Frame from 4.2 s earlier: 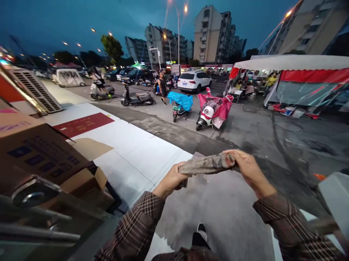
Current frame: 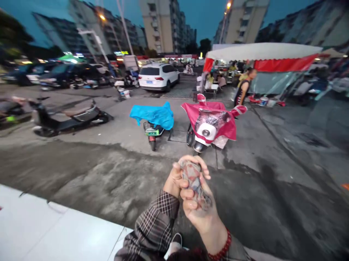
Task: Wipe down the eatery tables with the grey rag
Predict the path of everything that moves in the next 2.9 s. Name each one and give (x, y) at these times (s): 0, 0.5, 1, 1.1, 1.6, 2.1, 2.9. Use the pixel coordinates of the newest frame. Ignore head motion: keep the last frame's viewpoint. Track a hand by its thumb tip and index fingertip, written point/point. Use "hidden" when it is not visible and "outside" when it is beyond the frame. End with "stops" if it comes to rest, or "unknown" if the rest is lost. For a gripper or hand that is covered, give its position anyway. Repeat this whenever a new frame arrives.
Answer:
grey rag: (193, 181) (171, 185) (173, 172) (176, 169) (172, 168) (184, 175) (202, 165)
left hand: (177, 165)/(198, 159) (174, 159)/(180, 159) (176, 152)/(179, 152) (180, 152)/(181, 151) (155, 150)/(177, 136) (185, 152)/(182, 161) (203, 152)/(201, 159)
right hand: (199, 175)/(185, 178) (165, 174)/(166, 176) (170, 176)/(176, 158) (175, 176)/(180, 160) (175, 162)/(163, 165) (185, 174)/(179, 171) unknown

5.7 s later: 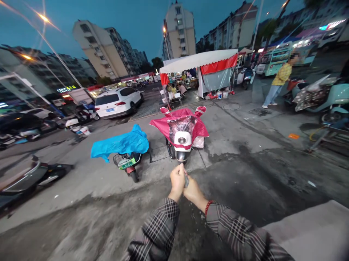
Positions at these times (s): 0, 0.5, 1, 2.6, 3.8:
grey rag: (186, 181) (183, 184) (196, 213) outside hidden
left hand: (183, 165)/(185, 175) (173, 175)/(176, 171) (191, 186)/(195, 184) outside unknown
right hand: (180, 189)/(180, 181) (178, 189)/(182, 183) (190, 200)/(187, 207) outside unknown

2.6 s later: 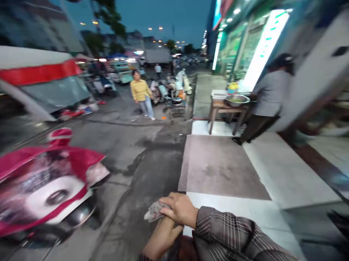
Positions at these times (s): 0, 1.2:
grey rag: (156, 211) (297, 129)
left hand: (186, 219)/(187, 206) (298, 126)/(294, 125)
right hand: (163, 212)/(162, 201) (306, 126)/(297, 127)

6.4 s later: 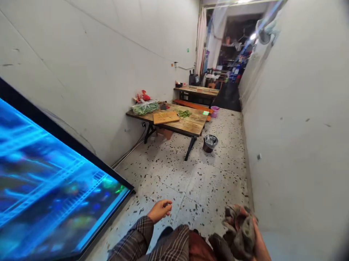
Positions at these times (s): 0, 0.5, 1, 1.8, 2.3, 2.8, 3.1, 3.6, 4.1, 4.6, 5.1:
grey rag: hidden hidden hidden (192, 122) (192, 122) (192, 122) (192, 122) (192, 122) (192, 120) (172, 108) (174, 106)
wooden cutting board: (166, 117) (166, 117) (166, 117) (165, 117) (165, 116) (167, 110) (171, 109) (173, 111) (173, 107) stops
left hand: (173, 206)/(172, 204) (166, 145)/(165, 150) (165, 126)/(165, 128) (157, 121)/(157, 122) (154, 120)/(154, 120) unknown

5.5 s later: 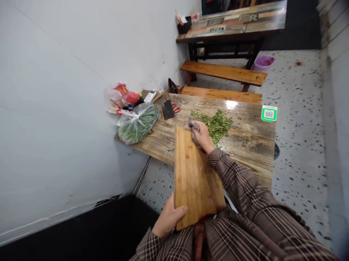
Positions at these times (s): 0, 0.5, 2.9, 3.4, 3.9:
grey rag: (193, 128) (189, 178) (160, 137) (156, 129) (186, 137)
wooden cutting board: (195, 176) (185, 166) hidden hidden (119, 144)
left hand: (188, 208)/(187, 191) (180, 195)/(174, 180) unknown
right hand: (196, 129)/(195, 125) (191, 189)/(183, 178) (158, 138)/(156, 134) (153, 131)/(153, 125) (181, 134)/(184, 129)

